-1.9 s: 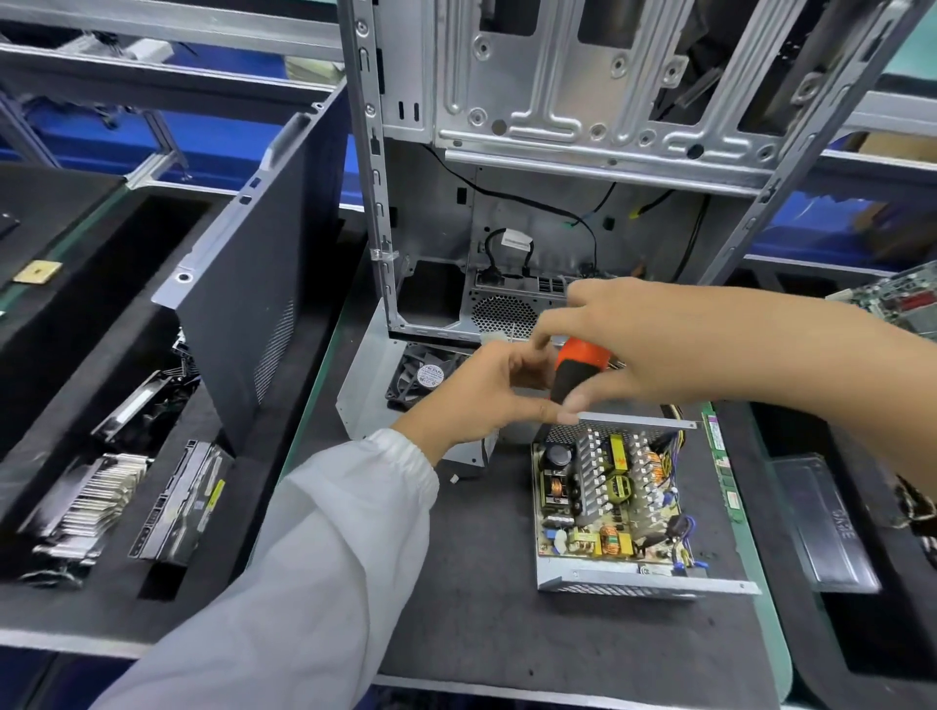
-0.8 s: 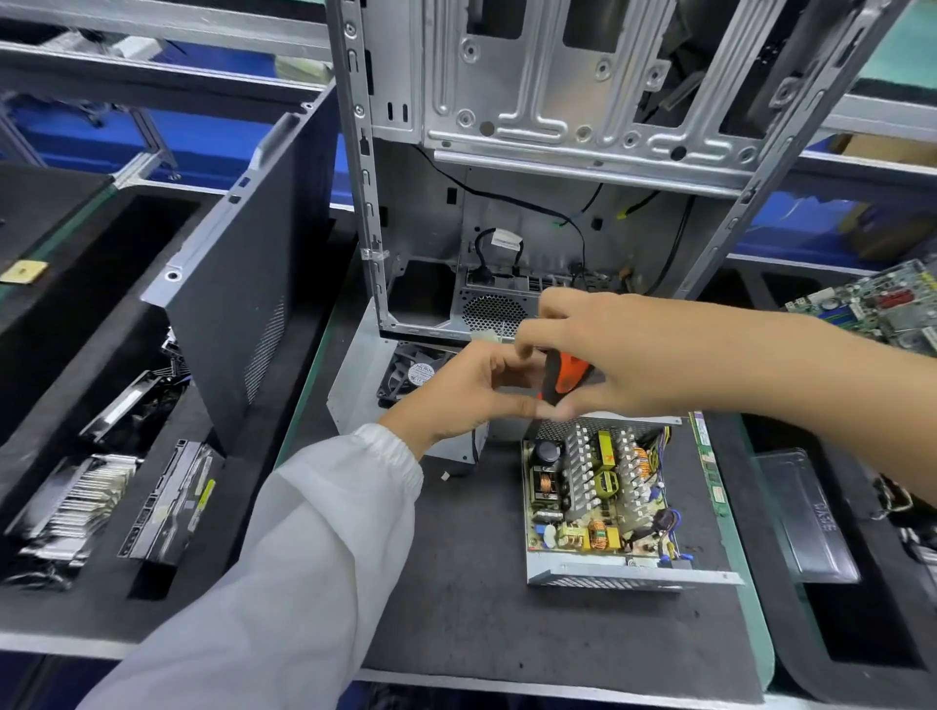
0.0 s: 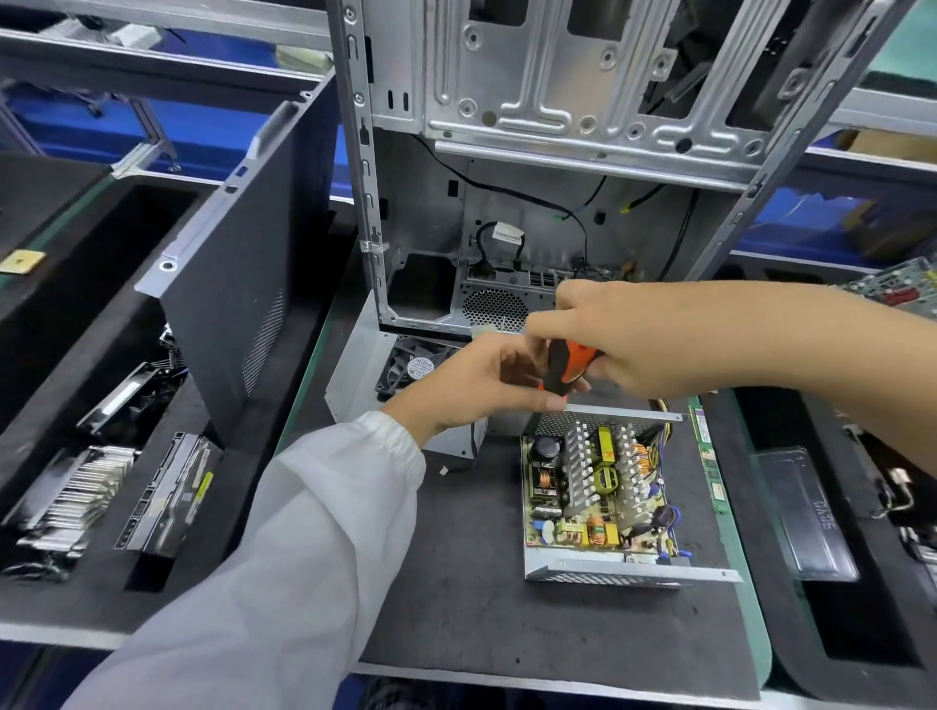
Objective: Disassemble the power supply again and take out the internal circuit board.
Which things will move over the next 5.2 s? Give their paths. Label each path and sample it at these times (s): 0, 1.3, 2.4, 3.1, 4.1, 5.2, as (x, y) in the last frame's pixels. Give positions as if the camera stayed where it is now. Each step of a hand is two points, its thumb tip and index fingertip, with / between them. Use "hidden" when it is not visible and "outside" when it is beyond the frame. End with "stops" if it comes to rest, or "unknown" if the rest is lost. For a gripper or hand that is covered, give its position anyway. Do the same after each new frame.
orange and black screwdriver: (565, 367) (569, 342) (567, 362) (568, 365) (591, 356) (649, 391)
left hand: (558, 404)/(577, 376) (571, 402)/(589, 384) (571, 406)/(588, 386) (566, 406)/(580, 384) (493, 379)/(512, 362) (501, 463)/(511, 469)
right hand: (569, 380)/(546, 359) (529, 349)/(582, 312) (548, 353)/(572, 333) (561, 378)/(546, 349) (577, 349)/(587, 335) (671, 367)/(664, 369)

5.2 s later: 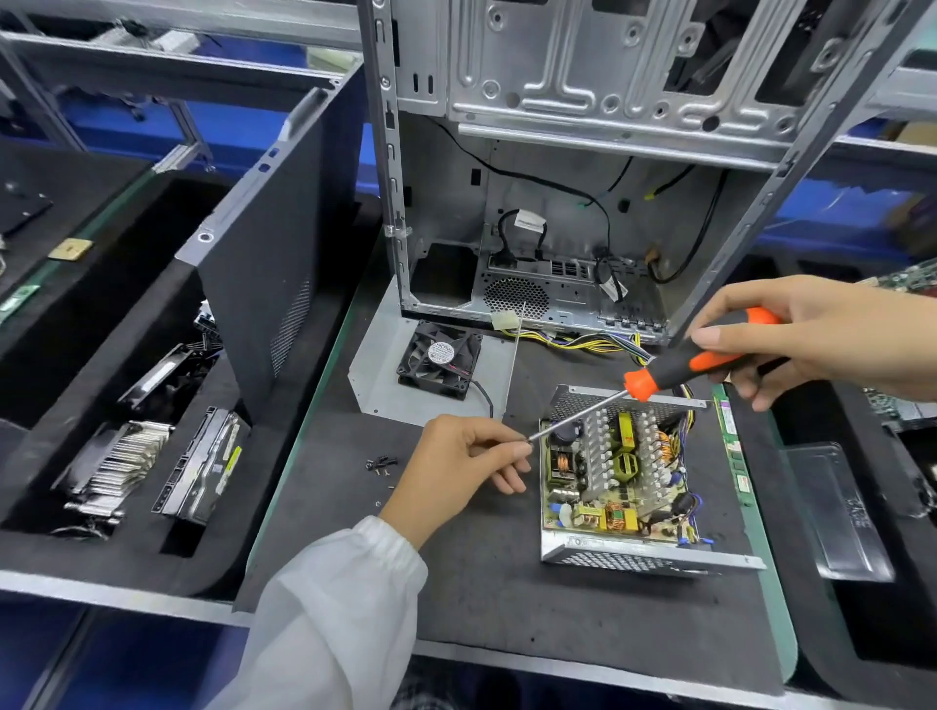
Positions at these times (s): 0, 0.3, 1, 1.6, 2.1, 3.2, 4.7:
orange and black screwdriver: (671, 370) (689, 347) (696, 338) (628, 342) (614, 342) (699, 442) (636, 483)
left hand: (519, 445)/(529, 451) (531, 433)/(547, 415) (515, 444)/(553, 404) (534, 447)/(550, 416) (539, 454)/(547, 424) (502, 540)/(545, 523) (550, 517)/(548, 516)
right hand: (694, 343)/(687, 349) (731, 310)/(705, 310) (742, 306)/(712, 306) (634, 347)/(643, 320) (621, 351)/(631, 323) (715, 439)/(716, 405) (628, 495)/(666, 458)

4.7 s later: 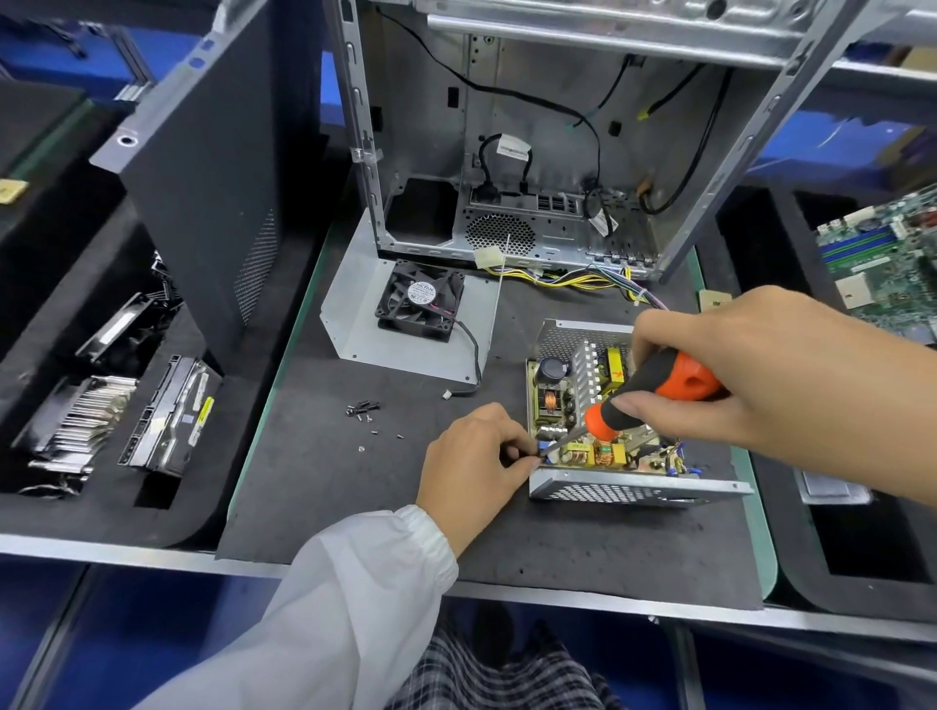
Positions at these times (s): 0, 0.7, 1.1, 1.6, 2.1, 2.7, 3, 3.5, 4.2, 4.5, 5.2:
orange and black screwdriver: (627, 407) (596, 397) (591, 363) (598, 353) (593, 408) (598, 371) (582, 391) (587, 378) (587, 379) (607, 374) (606, 384)
left hand: (538, 455)/(536, 454) (543, 453)/(541, 451) (566, 433)/(566, 435) (565, 418)/(573, 418) (580, 430)/(599, 411) (583, 422)/(593, 429) (590, 429)/(593, 441) (593, 426)/(612, 425) (587, 423)/(604, 412) (591, 421)/(599, 420) (587, 427)/(578, 437)
right hand: (619, 417)/(658, 382) (592, 414)/(570, 395) (528, 405)/(578, 330) (556, 402)/(573, 332) (560, 372)/(580, 344) (540, 416)/(570, 336) (564, 435)/(545, 371) (538, 385)/(577, 316) (539, 386)/(587, 326) (542, 398)/(571, 343) (581, 435)/(554, 370)

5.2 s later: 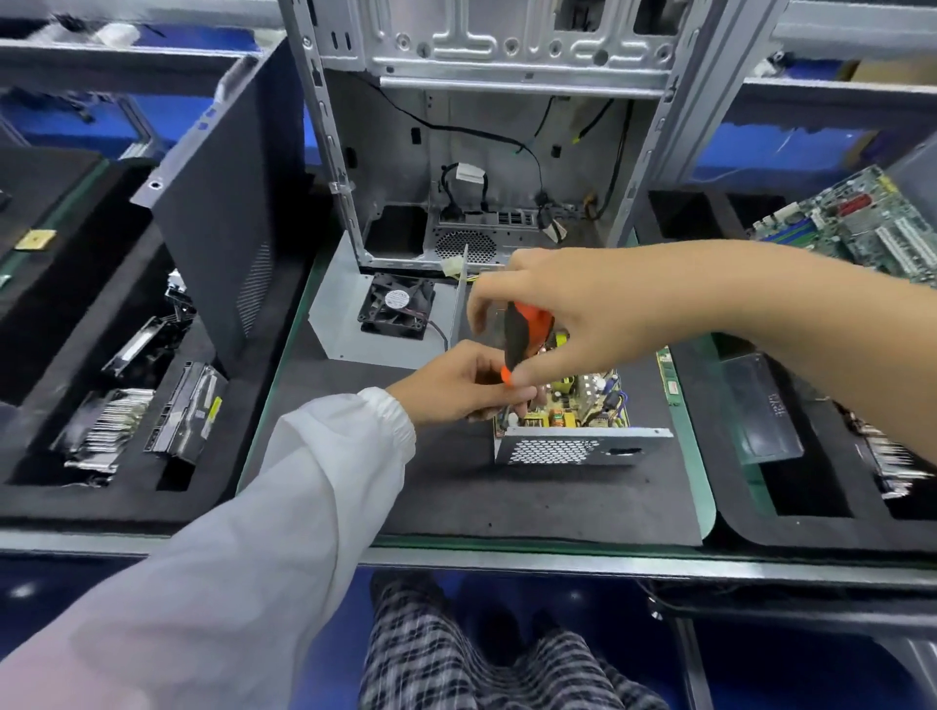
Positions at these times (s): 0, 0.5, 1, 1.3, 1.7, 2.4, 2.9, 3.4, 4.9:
orange and black screwdriver: (521, 340) (547, 342) (546, 314) (564, 303) (693, 290) (680, 337) (687, 332) (675, 346) (643, 339)
left hand: (531, 391)/(528, 403) (486, 428)/(485, 419) (467, 411)/(473, 408) (461, 370)/(489, 375) (577, 346)/(571, 342) (583, 391)/(568, 391) (578, 413)/(588, 431) (571, 411)/(570, 433) (615, 400)/(619, 391)
right hand: (503, 379)/(484, 333) (555, 335)/(531, 339) (554, 298)/(545, 292) (567, 265)/(573, 268) (730, 225)/(732, 243) (685, 294)/(685, 301) (691, 288)/(695, 292) (671, 314)/(677, 314) (633, 333)/(645, 325)

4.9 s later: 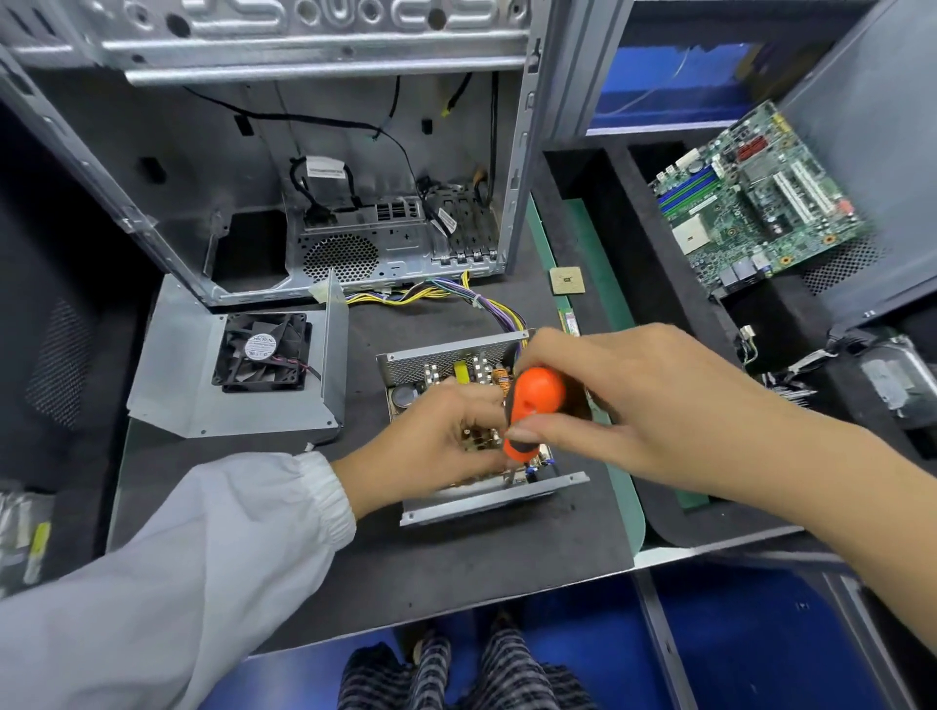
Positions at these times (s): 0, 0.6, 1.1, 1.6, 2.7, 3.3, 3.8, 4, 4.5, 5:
orange and black screwdriver: (529, 419) (570, 440) (554, 428) (523, 458) (539, 447) (537, 452) (553, 441) (564, 393) (570, 323) (585, 315)
left hand: (521, 451)/(518, 461) (542, 462)/(560, 462) (531, 460)/(532, 464) (518, 459)/(504, 449) (520, 459)/(517, 465) (542, 471)/(540, 460) (545, 465)/(539, 437) (510, 445)/(516, 413) (437, 431)/(427, 440) (405, 415)/(415, 417)
right hand: (512, 427)/(533, 388) (578, 463)/(530, 437) (504, 469)/(546, 392) (529, 420)/(516, 413) (516, 470)/(510, 402) (487, 419)/(548, 384) (503, 413)/(543, 386) (528, 363)/(547, 366) (566, 262)/(580, 303) (591, 261)/(606, 297)

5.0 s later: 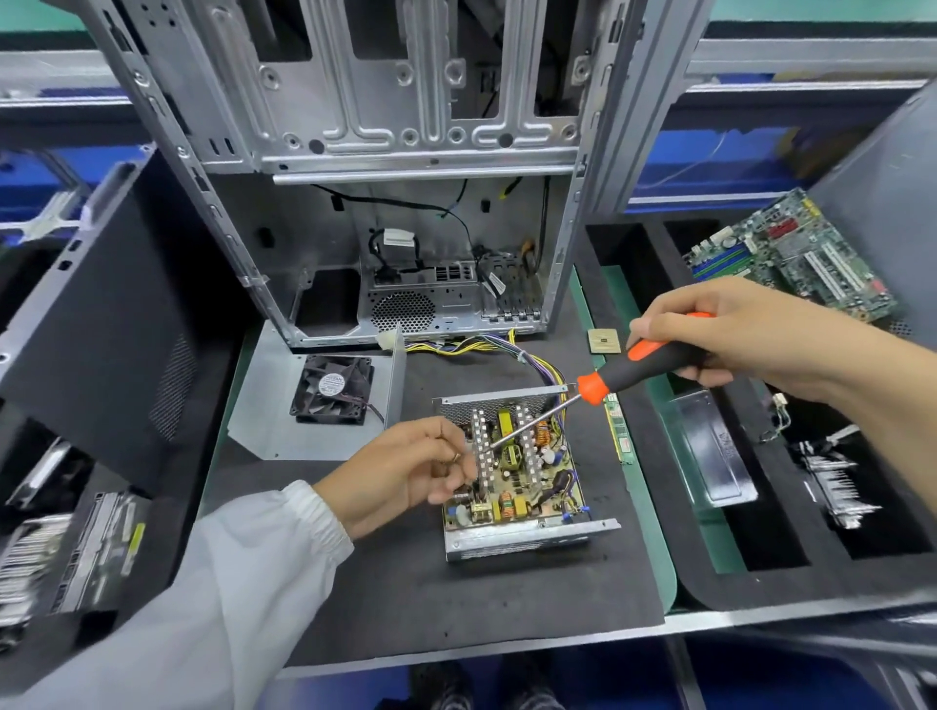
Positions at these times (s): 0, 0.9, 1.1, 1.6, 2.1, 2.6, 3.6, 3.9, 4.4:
orange and black screwdriver: (618, 376) (683, 426) (673, 435) (668, 443) (632, 430) (633, 445) (621, 455) (624, 450) (627, 446)
left hand: (455, 454)/(464, 455) (545, 493)/(553, 493) (544, 492)/(556, 499) (550, 486)/(550, 504) (564, 485)/(567, 497) (604, 477)/(607, 480) (595, 482)/(599, 472) (612, 483)/(609, 475) (618, 484)/(629, 470)
right hand: (624, 331)/(636, 362) (682, 416)/(686, 408) (663, 426)/(673, 420) (655, 436)/(666, 427) (611, 451)/(602, 412) (603, 479)/(600, 444) (650, 460)/(599, 460) (595, 455)/(625, 425) (616, 420)/(616, 406)

